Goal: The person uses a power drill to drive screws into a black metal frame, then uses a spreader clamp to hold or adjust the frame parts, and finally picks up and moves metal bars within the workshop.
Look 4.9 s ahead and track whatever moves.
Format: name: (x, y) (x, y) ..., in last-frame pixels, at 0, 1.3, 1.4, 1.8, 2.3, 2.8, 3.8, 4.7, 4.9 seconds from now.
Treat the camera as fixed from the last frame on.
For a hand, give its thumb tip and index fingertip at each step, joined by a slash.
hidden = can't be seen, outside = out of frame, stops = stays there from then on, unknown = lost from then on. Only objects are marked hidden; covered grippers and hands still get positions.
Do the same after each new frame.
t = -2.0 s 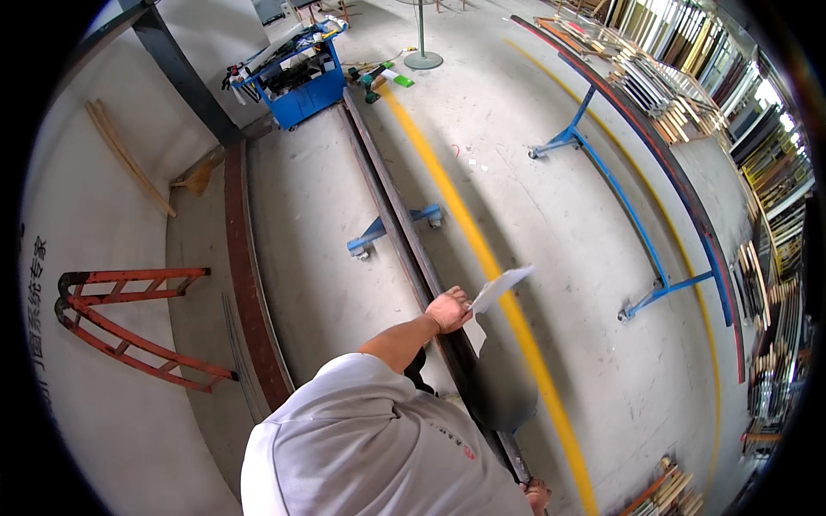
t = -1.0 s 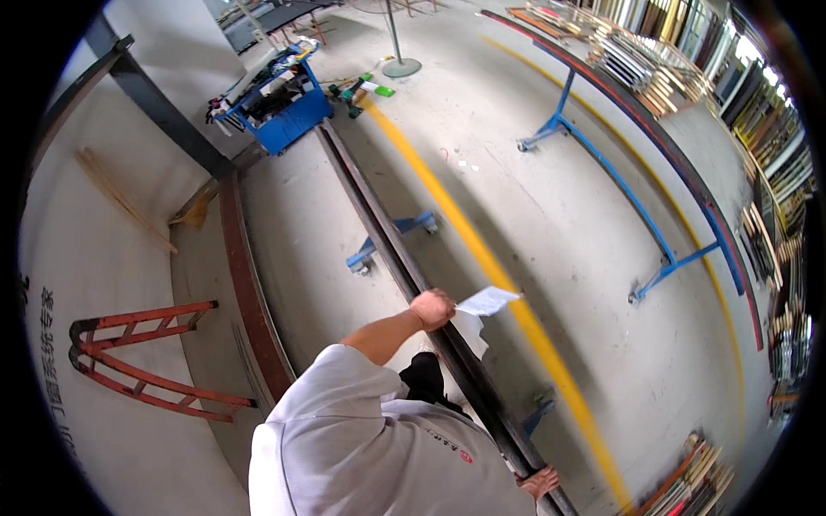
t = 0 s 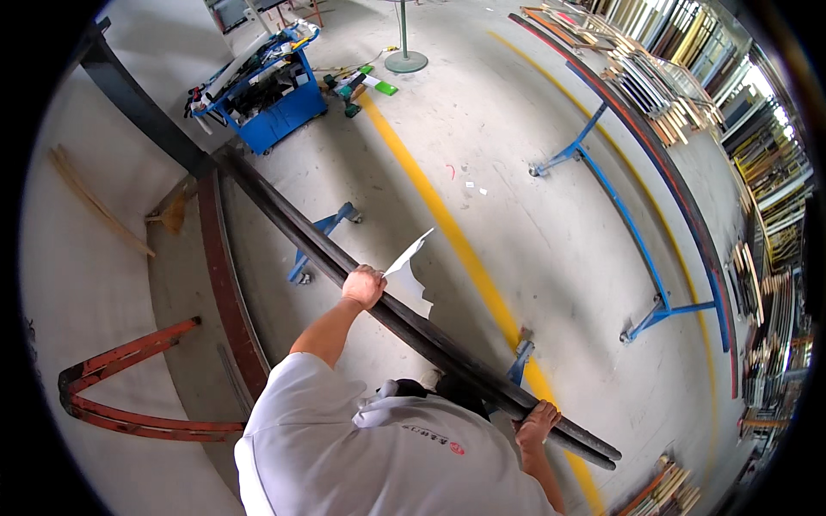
bundle of dark metal bars: (426, 338) (315, 98) (309, 91) (289, 55) (283, 58) (294, 38) (524, 16) stops
blue wheeled trestle: (325, 230) (325, 152) (319, 146) (303, 115) (297, 101) (306, 89) (363, 88) stops
white paper sheets: (408, 271) (275, 119) (269, 116) (246, 108) (245, 93) (251, 84) (398, 79) (609, 144) (643, 146)
left hand: (384, 279)/(377, 282) (272, 128)/(271, 137) (266, 124)/(266, 133) (245, 113)/(245, 121) (245, 97)/(245, 105) (251, 85)/(251, 91) (385, 79)/(381, 80) (608, 139)/(615, 146) (639, 139)/(649, 146)
right hand: (520, 420)/(545, 402) (415, 110)/(415, 89) (404, 100)/(402, 80) (362, 66)/(358, 54) (351, 53)/(348, 43) (355, 40)/(355, 37) (420, 139)/(440, 142) (622, 157)/(626, 163) (653, 155)/(656, 158)

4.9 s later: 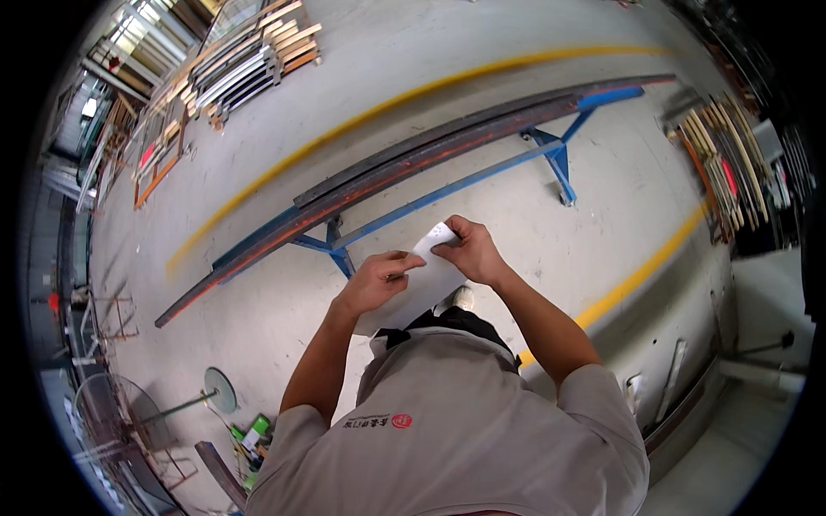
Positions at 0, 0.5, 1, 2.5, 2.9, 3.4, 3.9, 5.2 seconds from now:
bundle of dark red-streaked metal bars: (407, 160) (416, 167) (441, 174) (438, 173) (434, 171) (434, 169) (419, 180) (513, 319)
blue wheeled trestle: (445, 192) (445, 192) (445, 192) (445, 192) (445, 192) (441, 189) (430, 201) (499, 294)
white paper sheets: (419, 277) (346, 84) (372, 131) (363, 133) (362, 136) (369, 136) (345, 163) (455, 394)
left hand: (403, 280)/(420, 261) (363, 127)/(352, 119) (407, 148)/(404, 150) (407, 151)/(396, 149) (407, 151)/(395, 155) (411, 151)/(388, 150) (376, 166)/(371, 179) (479, 390)/(479, 397)
right hand: (437, 250)/(439, 240) (481, 153)/(477, 136) (490, 150)/(491, 145) (554, 110)/(554, 104) (472, 138)/(474, 132) (448, 147)/(452, 141) (542, 134)/(520, 99) (554, 213)/(538, 204)

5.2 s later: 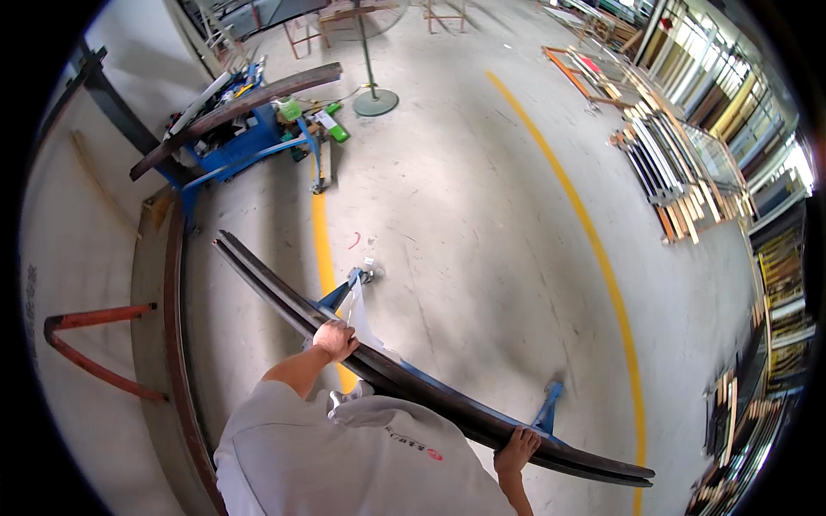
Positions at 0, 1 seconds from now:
bundle of dark red-streaked metal bars: (413, 388) (273, 230)
blue wheeled trestle: (432, 383) (262, 244)
white paper sheets: (357, 316) (230, 204)
left hand: (356, 339)/(347, 338) (245, 215)/(238, 205)
right hand: (508, 443)/(521, 428) (364, 245)/(366, 214)

